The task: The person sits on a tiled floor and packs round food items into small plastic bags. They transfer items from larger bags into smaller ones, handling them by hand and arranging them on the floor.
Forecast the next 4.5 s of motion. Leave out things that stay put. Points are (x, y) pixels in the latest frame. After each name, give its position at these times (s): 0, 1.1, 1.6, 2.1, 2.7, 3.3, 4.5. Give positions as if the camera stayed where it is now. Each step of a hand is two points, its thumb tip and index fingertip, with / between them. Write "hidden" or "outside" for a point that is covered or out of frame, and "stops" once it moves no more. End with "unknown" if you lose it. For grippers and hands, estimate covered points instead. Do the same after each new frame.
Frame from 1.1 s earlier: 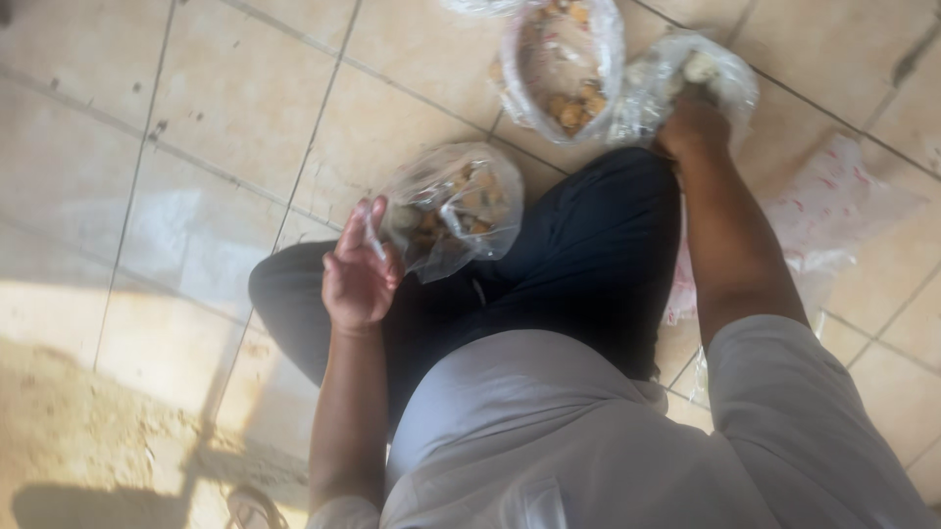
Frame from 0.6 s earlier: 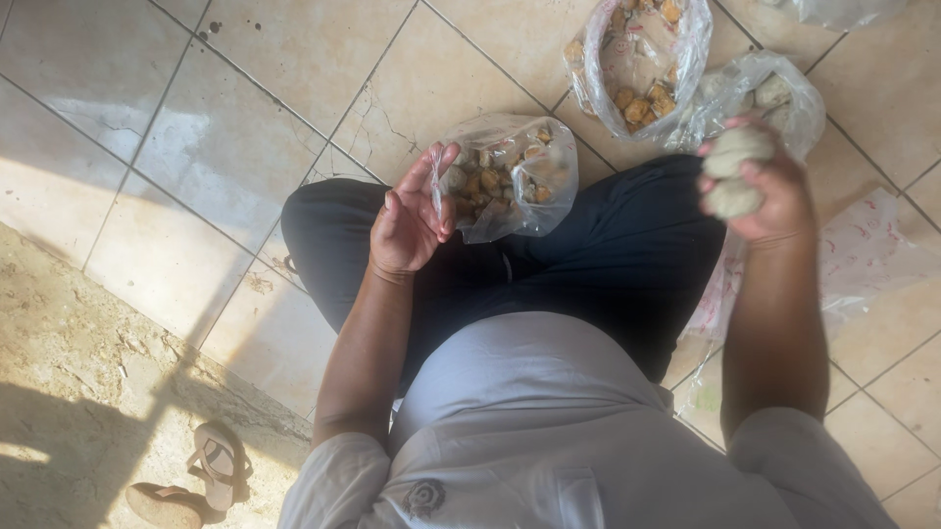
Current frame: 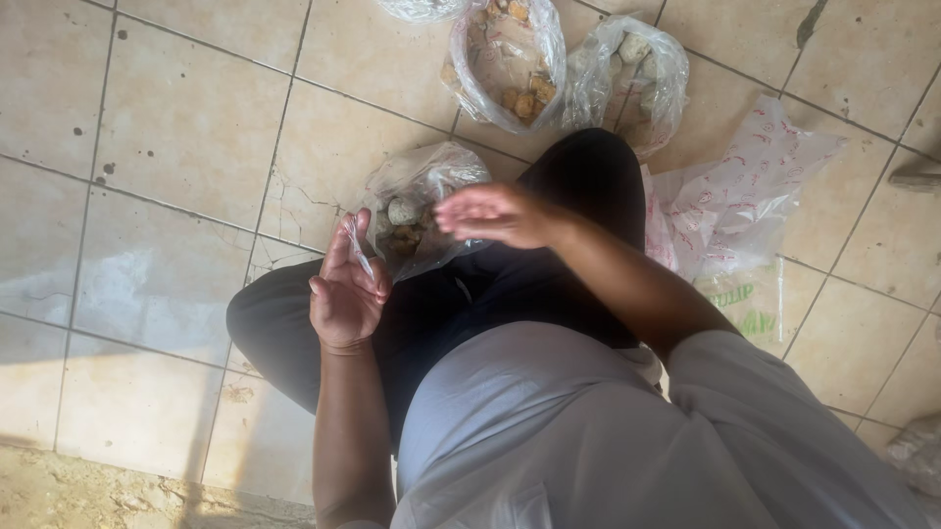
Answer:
clear plastic bag of mixed fried pieces and meatballs: (419, 210) (424, 197) (424, 194) (426, 184) (397, 188) (342, 157) (3, 37)
large grey meatball: hidden (545, 151) (401, 203) hidden hidden hidden hidden
left hand: (306, 284)/(347, 221) (293, 260)/(332, 199) (301, 284)/(326, 218) (377, 244)/(341, 234) (412, 227)/(408, 217) (135, 116)/(167, 109) (280, 247)/(259, 230)
right hand: (464, 221)/(445, 209) (557, 161)/(539, 134) (427, 206)/(402, 178) (588, 85)/(545, 84) (545, 79)/(503, 89) (552, 69)/(510, 80) (564, 106)/(521, 97)

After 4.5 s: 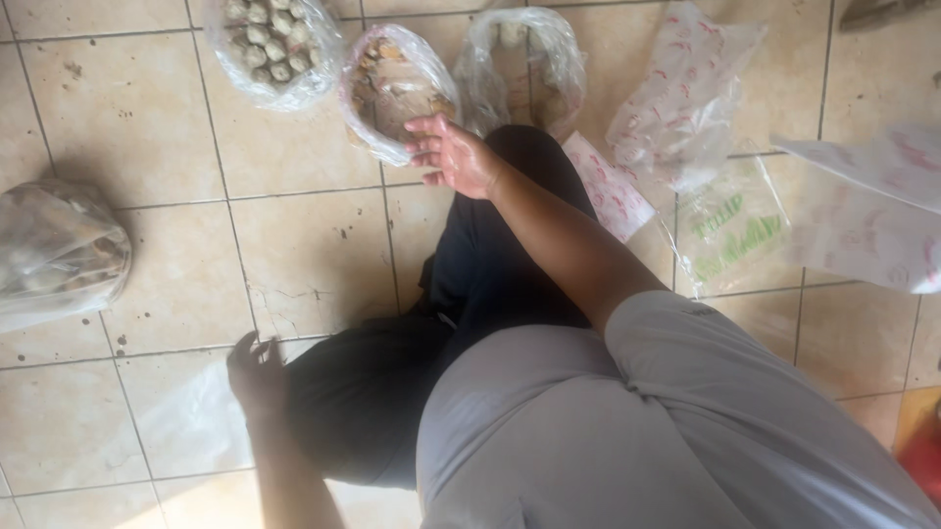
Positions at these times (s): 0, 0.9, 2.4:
right hand: (444, 118)/(409, 126) (418, 120)/(400, 131) (367, 120)/(357, 134)

